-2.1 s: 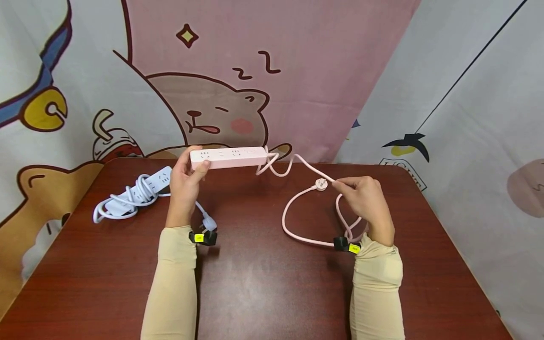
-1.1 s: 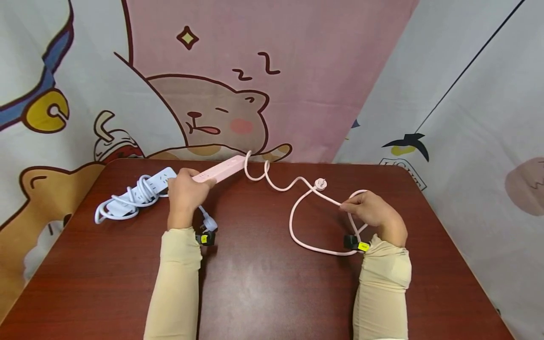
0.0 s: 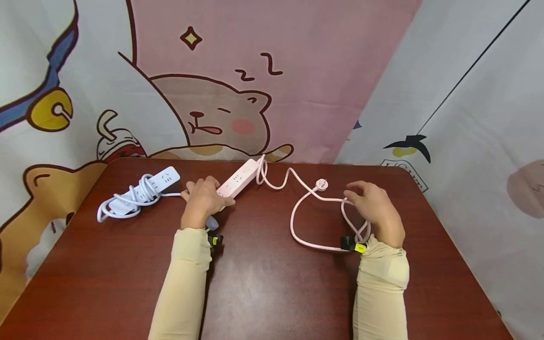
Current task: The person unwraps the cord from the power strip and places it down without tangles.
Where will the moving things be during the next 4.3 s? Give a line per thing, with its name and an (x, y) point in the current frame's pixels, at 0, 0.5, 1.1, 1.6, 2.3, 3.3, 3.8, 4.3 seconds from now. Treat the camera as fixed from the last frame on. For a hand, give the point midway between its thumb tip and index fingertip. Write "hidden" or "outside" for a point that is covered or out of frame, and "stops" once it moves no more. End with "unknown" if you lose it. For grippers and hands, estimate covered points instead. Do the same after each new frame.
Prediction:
pink power strip with cord: (237, 179) (221, 185) stops
light blue power strip with cord: (144, 191) (144, 191) (144, 191) (142, 190) (143, 193) (157, 180) (209, 157) (252, 174)
left hand: (230, 194) (150, 171) (110, 198) (122, 205) (122, 207) (131, 176) (182, 149) (227, 153)
right hand: (352, 189) (283, 178) (205, 175) (184, 173) (180, 182) (186, 205) (242, 183) (294, 170)

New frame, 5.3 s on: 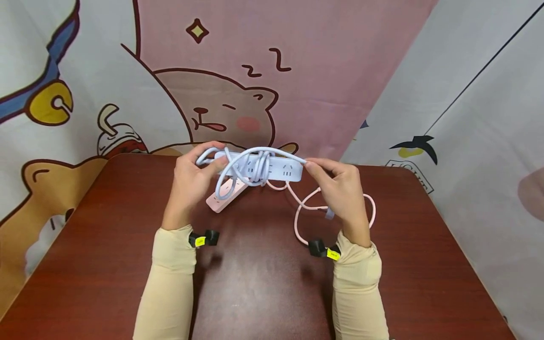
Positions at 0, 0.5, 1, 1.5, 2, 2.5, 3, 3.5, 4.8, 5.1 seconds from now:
light blue power strip with cord: (256, 167) (249, 158) (243, 151) (247, 156) (252, 160) (258, 166) (269, 168) (270, 173) (273, 210) (268, 202)
left hand: (231, 153) (222, 147) (213, 143) (218, 145) (224, 148) (230, 152) (237, 155) (237, 159) (253, 175) (246, 171)
right hand: (312, 163) (318, 174) (337, 174) (339, 182) (326, 194) (311, 165) (303, 167) (306, 171) (284, 176) (288, 179)

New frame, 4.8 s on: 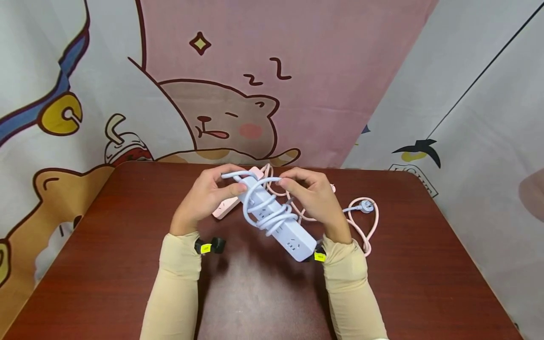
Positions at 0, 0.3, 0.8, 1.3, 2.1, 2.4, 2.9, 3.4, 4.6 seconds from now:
light blue power strip with cord: (275, 216) (269, 208) (261, 179) (250, 162) (251, 167) (253, 171) (253, 169) (245, 161) (253, 164)
left hand: (254, 182) (248, 178) (233, 161) (219, 153) (218, 154) (222, 157) (223, 157) (214, 152) (222, 153)
right hand: (285, 183) (289, 186) (297, 185) (298, 185) (316, 171) (324, 163) (328, 159) (331, 164) (306, 170)

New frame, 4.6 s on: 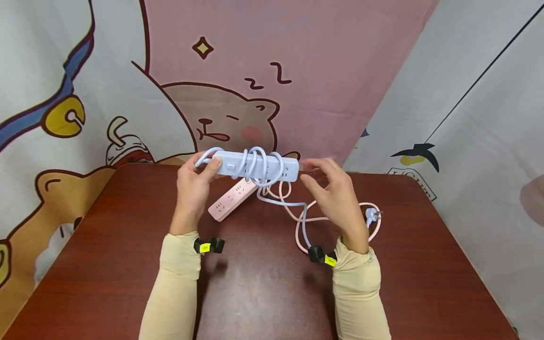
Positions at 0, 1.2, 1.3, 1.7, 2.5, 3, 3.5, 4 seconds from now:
light blue power strip with cord: (254, 166) (254, 172) (253, 169) (250, 161) (245, 158) (256, 174) stops
left hand: (223, 155) (224, 156) (222, 155) (219, 152) (211, 150) (223, 157) stops
right hand: (306, 172) (295, 179) (295, 180) (293, 178) (304, 175) (316, 168) (323, 164) (321, 165)

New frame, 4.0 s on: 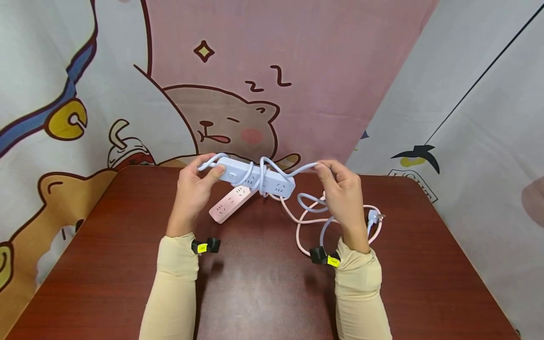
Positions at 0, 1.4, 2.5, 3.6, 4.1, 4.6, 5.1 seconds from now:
light blue power strip with cord: (256, 178) (234, 153) (244, 159) (253, 174) (247, 169) (231, 156) (228, 152)
left hand: (226, 161) (200, 150) (210, 151) (223, 159) (216, 157) (198, 151) (196, 150)
right hand: (321, 166) (305, 192) (312, 185) (334, 166) (333, 173) (334, 186) (333, 192)

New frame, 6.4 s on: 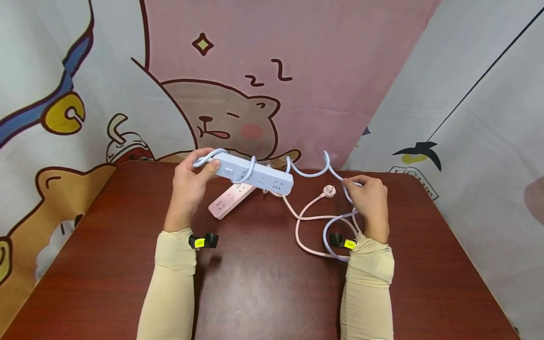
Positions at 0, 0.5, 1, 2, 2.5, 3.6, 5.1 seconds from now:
light blue power strip with cord: (252, 174) (258, 181) (270, 202) (264, 199) (258, 182) (249, 167) (232, 161)
left hand: (223, 156) (231, 161) (249, 174) (242, 173) (232, 163) (217, 152) (207, 159)
right hand: (353, 181) (342, 174) (283, 184) (290, 184) (292, 184) (298, 180) (292, 188)

